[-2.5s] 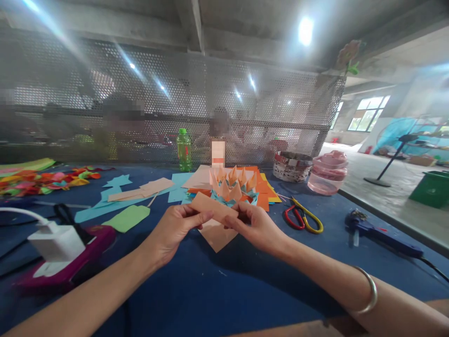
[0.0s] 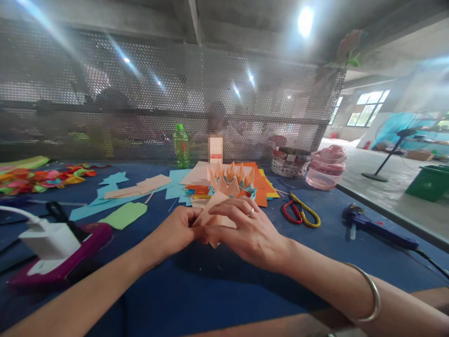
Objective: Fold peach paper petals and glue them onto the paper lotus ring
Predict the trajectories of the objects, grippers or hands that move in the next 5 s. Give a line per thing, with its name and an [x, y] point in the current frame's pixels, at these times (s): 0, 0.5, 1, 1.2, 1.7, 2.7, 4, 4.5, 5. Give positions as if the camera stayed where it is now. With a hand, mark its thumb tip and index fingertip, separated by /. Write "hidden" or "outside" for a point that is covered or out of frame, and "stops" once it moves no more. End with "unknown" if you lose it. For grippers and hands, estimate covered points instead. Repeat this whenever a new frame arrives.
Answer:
left hand: [217, 231]/[215, 234] [218, 227]/[218, 222] [221, 225]/[220, 220] [220, 224]/[220, 217] [221, 230]/[221, 224] [223, 231]/[220, 233] [223, 230]/[217, 238] [223, 230]/[214, 237] [226, 229]/[216, 234]
right hand: [224, 229]/[210, 230] [218, 227]/[217, 227] [219, 221]/[221, 218] [219, 220]/[223, 216] [219, 221]/[222, 225] [221, 221]/[225, 221] [220, 223]/[224, 224] [221, 223]/[223, 222] [223, 220]/[226, 220]

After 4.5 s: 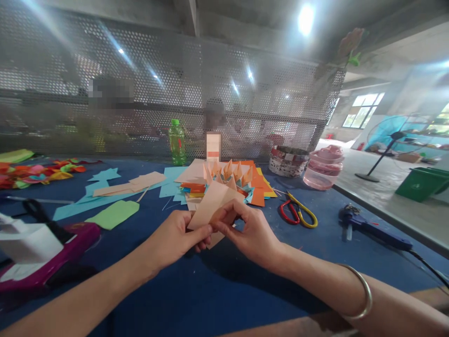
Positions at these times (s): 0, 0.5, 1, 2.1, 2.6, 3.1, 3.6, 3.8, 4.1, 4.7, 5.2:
left hand: [219, 231]/[210, 238] [222, 230]/[212, 235] [220, 232]/[214, 235] [217, 232]/[207, 238] [218, 231]/[206, 237] [217, 230]/[205, 242] [217, 226]/[207, 237] [217, 224]/[205, 237] [218, 220]/[204, 235] [218, 222]/[214, 215] [208, 218]/[213, 221]
right hand: [217, 224]/[219, 223] [219, 221]/[222, 220] [219, 223]/[221, 223] [216, 225]/[222, 220] [218, 221]/[220, 217] [221, 221]/[221, 218] [224, 215]/[224, 214] [224, 213]/[226, 210] [225, 210]/[234, 194] [220, 214]/[221, 220] [220, 215]/[222, 220]

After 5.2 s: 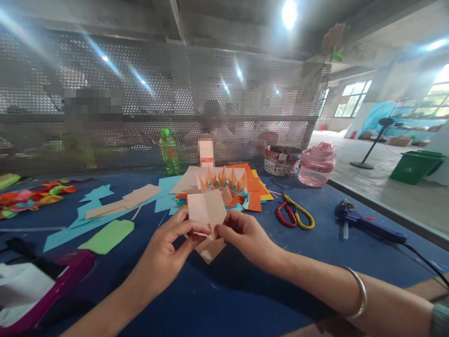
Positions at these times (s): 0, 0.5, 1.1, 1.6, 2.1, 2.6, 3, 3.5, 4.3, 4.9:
left hand: [204, 234]/[210, 236] [208, 233]/[207, 241] [206, 233]/[208, 240] [207, 232]/[207, 234] [207, 230]/[203, 232] [208, 231]/[206, 237] [208, 233]/[202, 239] [208, 234]/[203, 234] [208, 221]/[192, 199] [206, 225]/[209, 233]
right hand: [216, 230]/[219, 234] [209, 236]/[213, 239] [211, 234]/[215, 244] [210, 240]/[216, 246] [210, 238]/[215, 245] [211, 235]/[217, 243] [209, 237]/[214, 248] [207, 239]/[213, 249] [209, 241]/[215, 246] [209, 242]/[214, 246]

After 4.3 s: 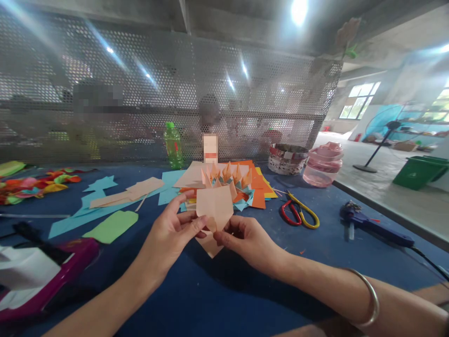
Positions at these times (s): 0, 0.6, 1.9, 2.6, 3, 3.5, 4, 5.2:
left hand: [214, 214]/[197, 192] [212, 219]/[214, 227] [214, 225]/[213, 228] [215, 225]/[211, 232] [216, 226]/[214, 233] [213, 219]/[219, 226] [214, 221]/[215, 225] [224, 232]/[225, 239]
right hand: [214, 234]/[219, 240] [214, 236]/[218, 240] [211, 235]/[209, 243] [210, 237]/[207, 242] [211, 237]/[209, 240] [213, 233]/[216, 243] [225, 222]/[230, 197] [217, 230]/[226, 235]

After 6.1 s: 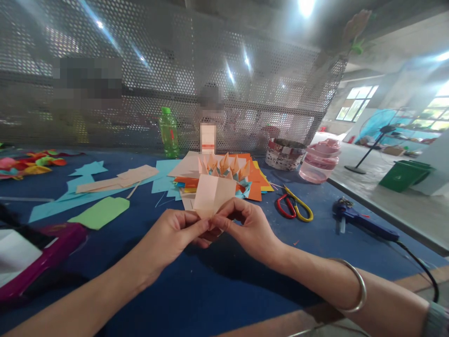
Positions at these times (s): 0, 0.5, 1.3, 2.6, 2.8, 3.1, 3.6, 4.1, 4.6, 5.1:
peach paper sheet: [213, 196] [213, 196] [214, 198] [216, 197] [216, 196] [215, 196] [215, 192] [214, 200] [209, 217] [208, 214]
left hand: [221, 224]/[221, 230] [222, 222]/[223, 230] [222, 232]/[222, 233] [223, 228]/[221, 230] [221, 226]/[219, 226] [218, 221]/[213, 223] [210, 211]/[206, 218] [205, 207]/[199, 212] [200, 200]/[196, 205] [212, 216]/[213, 213]
right hand: [212, 219]/[221, 224] [214, 217]/[222, 223] [213, 220]/[222, 224] [215, 218]/[226, 206] [214, 220]/[226, 205] [221, 213]/[226, 200] [224, 207]/[227, 195] [226, 201]/[232, 184] [226, 206]/[230, 190] [227, 207]/[220, 207]

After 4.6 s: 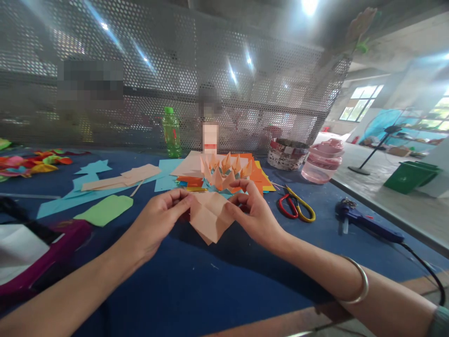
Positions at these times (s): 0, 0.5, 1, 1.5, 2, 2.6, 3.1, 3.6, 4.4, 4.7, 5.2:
peach paper sheet: [211, 215] [210, 212] [208, 206] [209, 203] [209, 203] [207, 202] [207, 203] [208, 203] [209, 205] stops
left hand: [203, 198]/[198, 204] [214, 215]/[215, 212] [209, 209]/[210, 201] [211, 213]/[211, 206] [218, 218]/[217, 211] [217, 215]/[212, 212] [214, 212]/[211, 208] [216, 214]/[212, 210] [216, 216]/[213, 216] [216, 215]/[210, 213] [216, 218]/[214, 209]
right hand: [228, 205]/[232, 189] [229, 206]/[222, 206] [227, 224]/[214, 214] [216, 222]/[212, 221] [220, 217]/[222, 220] [217, 218]/[224, 213] [216, 226]/[222, 200] [216, 219]/[221, 200] [216, 221]/[220, 203] [214, 227]/[218, 204] [211, 224]/[217, 206]

